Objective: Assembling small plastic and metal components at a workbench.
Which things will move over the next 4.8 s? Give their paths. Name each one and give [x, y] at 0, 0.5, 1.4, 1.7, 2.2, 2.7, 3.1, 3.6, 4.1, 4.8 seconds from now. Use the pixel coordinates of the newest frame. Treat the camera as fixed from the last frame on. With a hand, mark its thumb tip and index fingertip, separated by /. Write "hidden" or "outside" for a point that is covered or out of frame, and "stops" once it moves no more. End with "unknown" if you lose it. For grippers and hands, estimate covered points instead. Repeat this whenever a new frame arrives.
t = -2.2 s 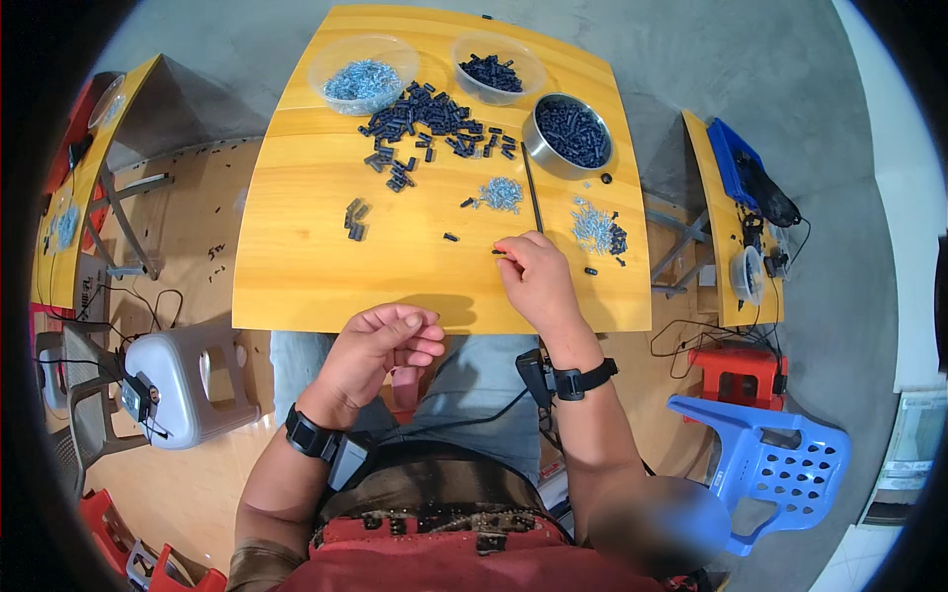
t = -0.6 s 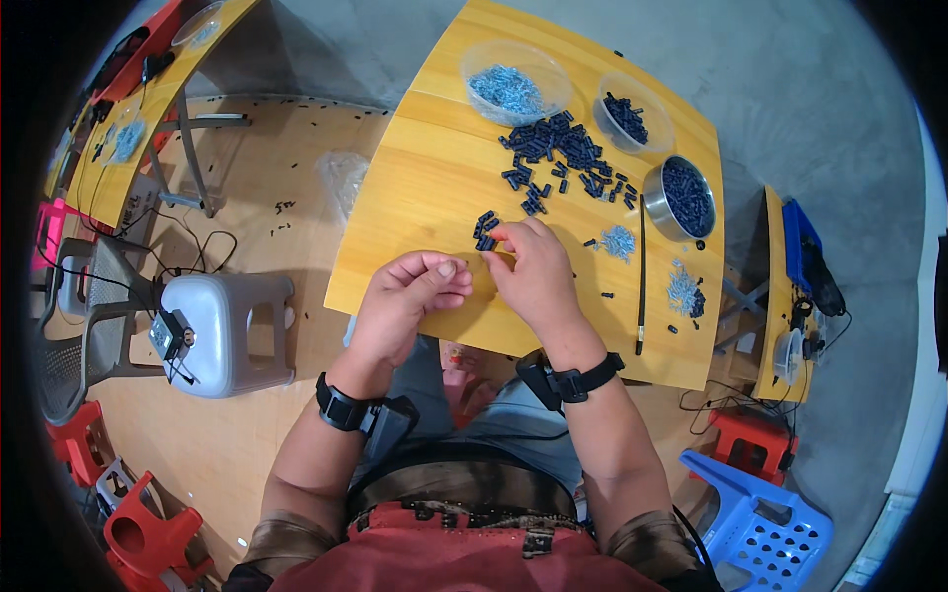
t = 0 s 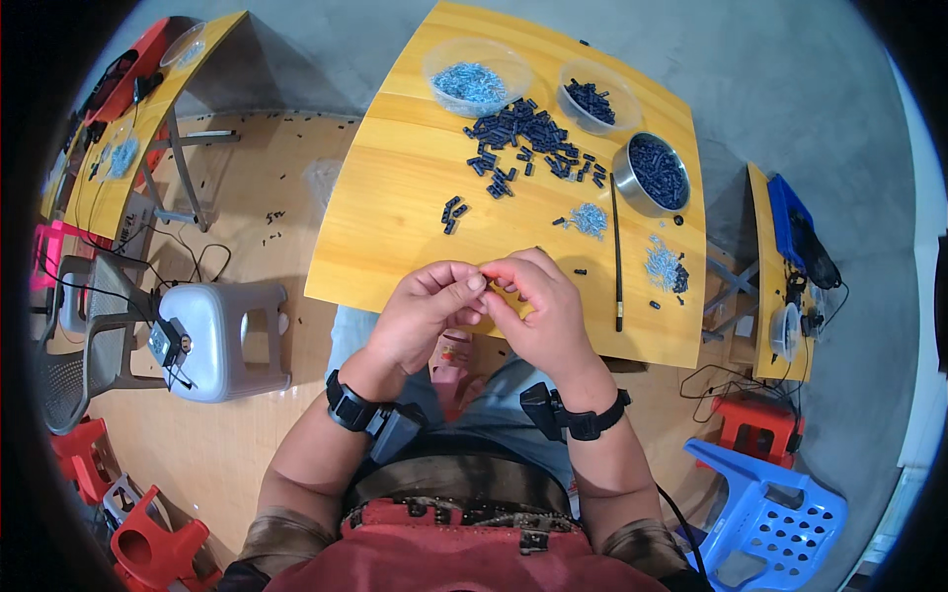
black plastic housing: [487, 281] [493, 306] [491, 332] [497, 324] [501, 321] [502, 331] [503, 332] [503, 313] [510, 305] [496, 303]
black plastic housing: hidden hidden [502, 249] [502, 249] [502, 249] [502, 249] [502, 249] [502, 249] [577, 284] [585, 278]
left hand: [470, 282]/[480, 279] [485, 318]/[485, 304] [473, 318]/[483, 328] [478, 315]/[489, 322] [482, 313]/[493, 323] [486, 318]/[496, 327] [484, 324]/[496, 328] [492, 313]/[496, 318] [495, 302]/[498, 308] [484, 304]/[491, 305]
right hand: [490, 298]/[491, 277] [497, 328]/[498, 303] [496, 341]/[493, 327] [509, 323]/[507, 315] [505, 330]/[506, 316] [500, 344]/[504, 320] [498, 342]/[502, 319] [614, 315]/[620, 302] [572, 293]/[579, 280] [571, 294]/[572, 288]

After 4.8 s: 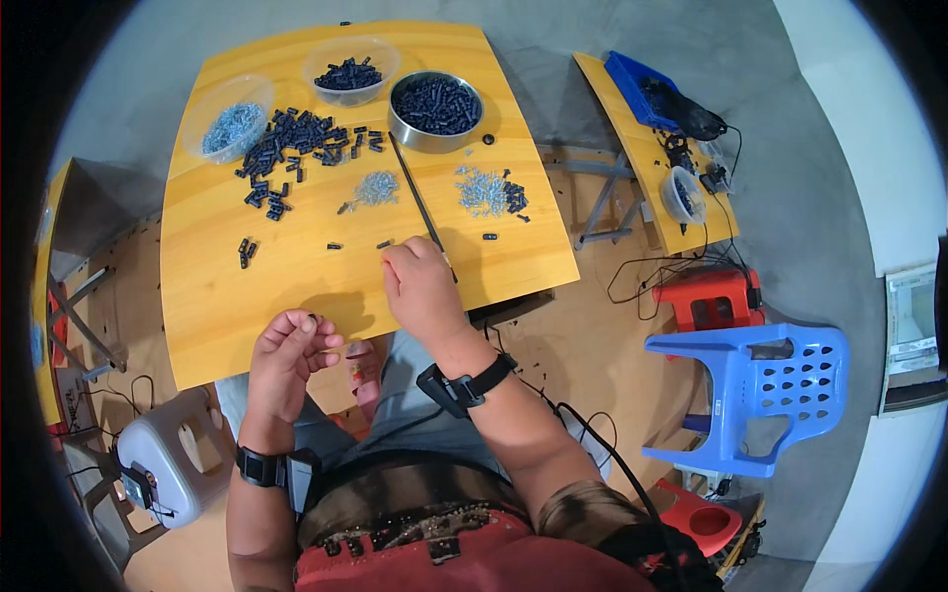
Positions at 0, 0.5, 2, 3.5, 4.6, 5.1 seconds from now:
right hand: [390, 269]/[387, 263] [453, 258]/[449, 252] [498, 247]/[499, 235] [468, 248]/[469, 238] [411, 205]/[414, 204] [368, 244]/[371, 242]

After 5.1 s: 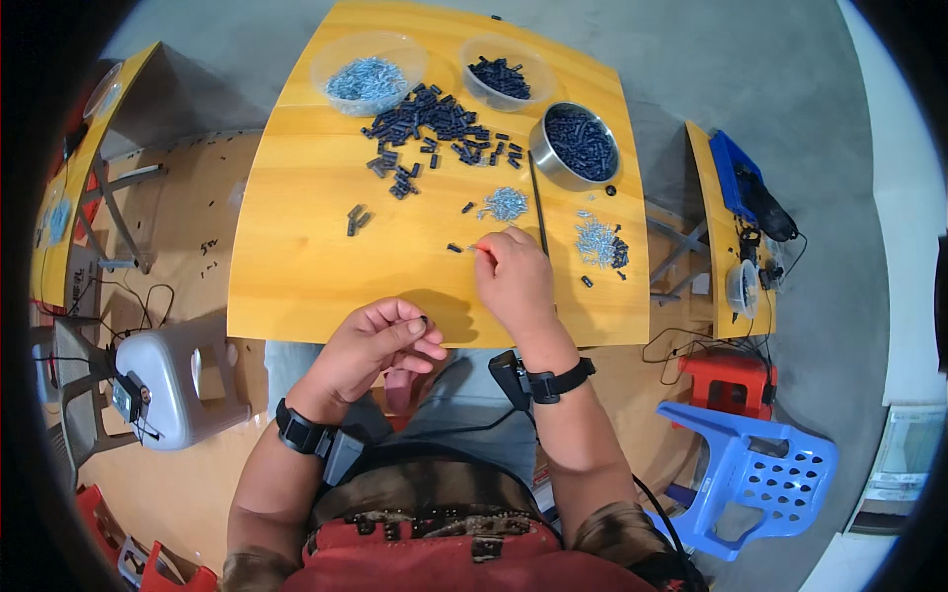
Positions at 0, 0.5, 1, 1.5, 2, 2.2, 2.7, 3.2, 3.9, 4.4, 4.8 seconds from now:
black plastic housing: [424, 320] [424, 320] [424, 321] [424, 321] [423, 322] [421, 322] [422, 322] [423, 322] [429, 329] [420, 356] [428, 381]
tiny metal spring: hidden hidden hidden hidden hidden [492, 247] [492, 247] [487, 244] [438, 338] [431, 359] [439, 375]
right hand: [480, 256]/[482, 254] [483, 261]/[484, 258] [476, 268]/[478, 266] [480, 270]/[481, 263] [506, 264]/[508, 259] [527, 260]/[530, 254] [496, 256]/[504, 249] [494, 251]/[497, 249] [450, 350]/[457, 345] [440, 371]/[443, 365] [449, 389]/[440, 382]

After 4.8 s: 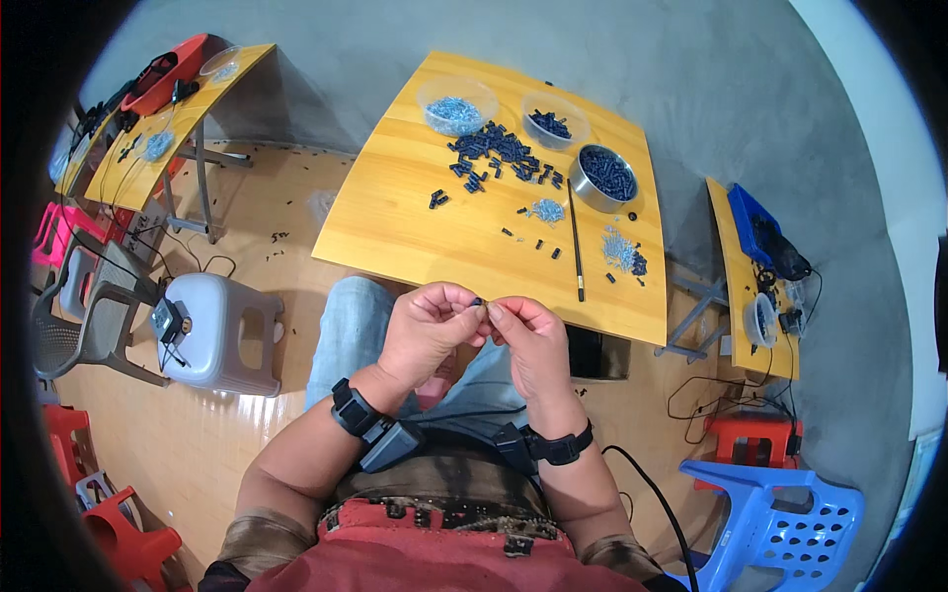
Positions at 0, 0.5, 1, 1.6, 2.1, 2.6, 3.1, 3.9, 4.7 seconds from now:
black plastic housing: [477, 302] [484, 311] [489, 325] [485, 334] [482, 334] [487, 337] [487, 339] [484, 338] [475, 311]
tiny metal spring: [486, 303] [496, 312] [494, 322] [489, 329] hidden hidden hidden hidden [477, 313]
left hand: [475, 311]/[475, 307] [476, 322]/[482, 315] [481, 336]/[491, 334] [477, 341]/[487, 347] [470, 333]/[479, 339] [473, 334]/[486, 344] [479, 333]/[486, 344] [475, 337]/[483, 345] [466, 312]/[476, 313]
right hand: [492, 312]/[486, 309] [504, 315]/[503, 315] [503, 330]/[508, 327] [493, 338]/[498, 334] [483, 357]/[486, 334] [490, 355]/[496, 337] [486, 357]/[489, 337] [502, 375]/[514, 340] outside/[633, 590]

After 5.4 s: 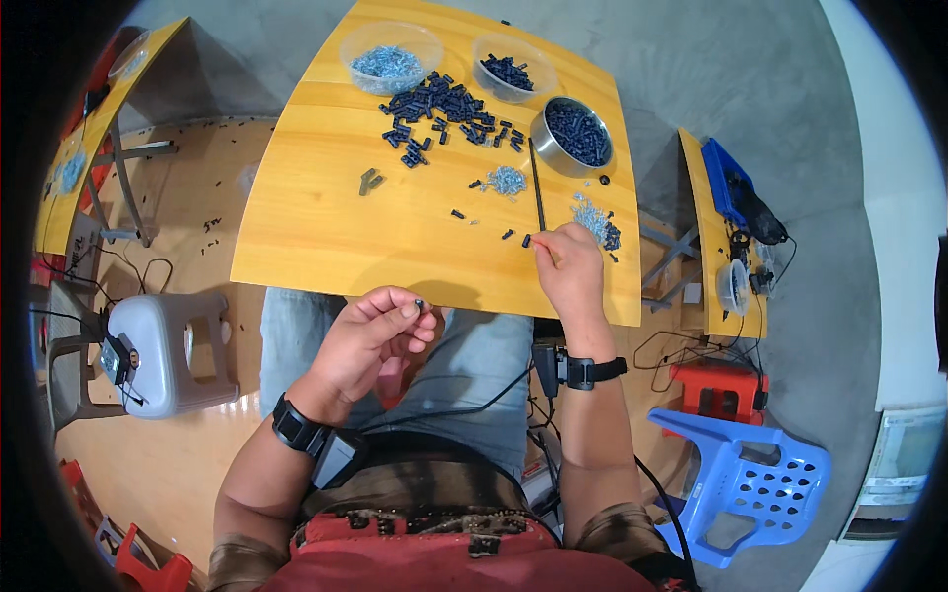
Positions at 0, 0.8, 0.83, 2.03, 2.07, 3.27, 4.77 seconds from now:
black plastic housing: [418, 303] [424, 296] [426, 295] [413, 328] [413, 329] [413, 316] [432, 330]
small black plastic pin: [507, 234] [505, 228] [505, 228] [504, 268] [512, 266] [432, 334] [447, 319]
tiny metal spring: [422, 305] [429, 296] [430, 294] [416, 328] [416, 328] [416, 314] [436, 328]
left hand: [405, 306]/[415, 306] [411, 302]/[423, 299] [411, 302]/[424, 299] [400, 331]/[414, 333] [399, 331]/[413, 332] [408, 325]/[410, 320] [416, 335]/[426, 331]
right hand: [540, 248]/[539, 243] [514, 236]/[513, 232] [514, 236]/[513, 232] [498, 279]/[501, 271] [507, 275]/[511, 268] [433, 343]/[438, 328] [460, 323]/[456, 305]

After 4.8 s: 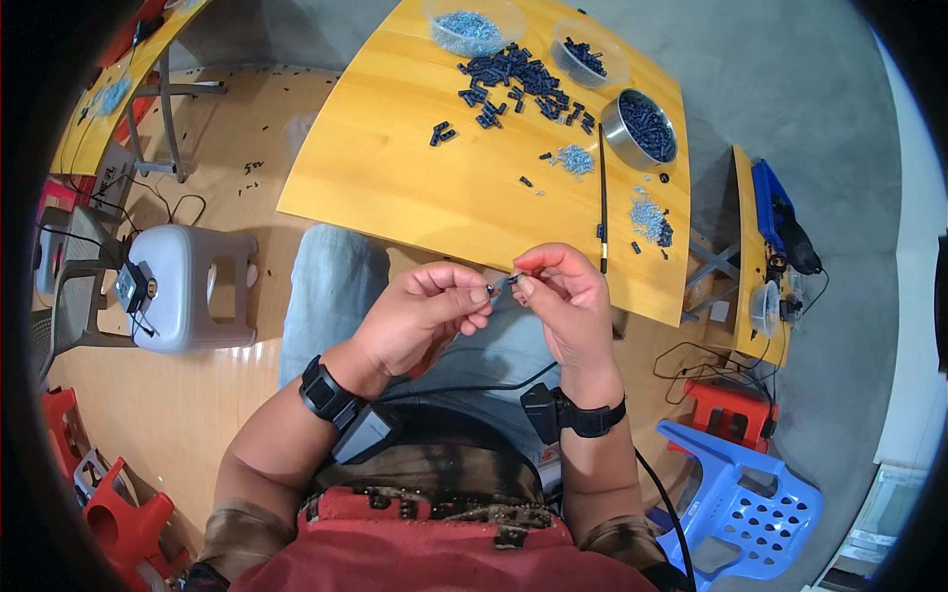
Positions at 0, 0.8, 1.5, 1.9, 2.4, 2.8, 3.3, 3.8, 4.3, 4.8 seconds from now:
black plastic housing: [490, 290] [493, 304] [495, 317] [498, 321] [496, 321] [485, 306] [486, 296] stops
small black plastic pin: [512, 278] [506, 302] [506, 313] [506, 320] [504, 320] [490, 304] [492, 291] stops
right hand: [520, 287]/[520, 268] [514, 309]/[512, 295] [517, 318]/[516, 308] [516, 323]/[517, 313] [508, 323]/[508, 314] [497, 312]/[495, 300] [499, 309]/[498, 289] [495, 307]/[497, 291] [475, 318]/[493, 283] [480, 320]/[494, 288]

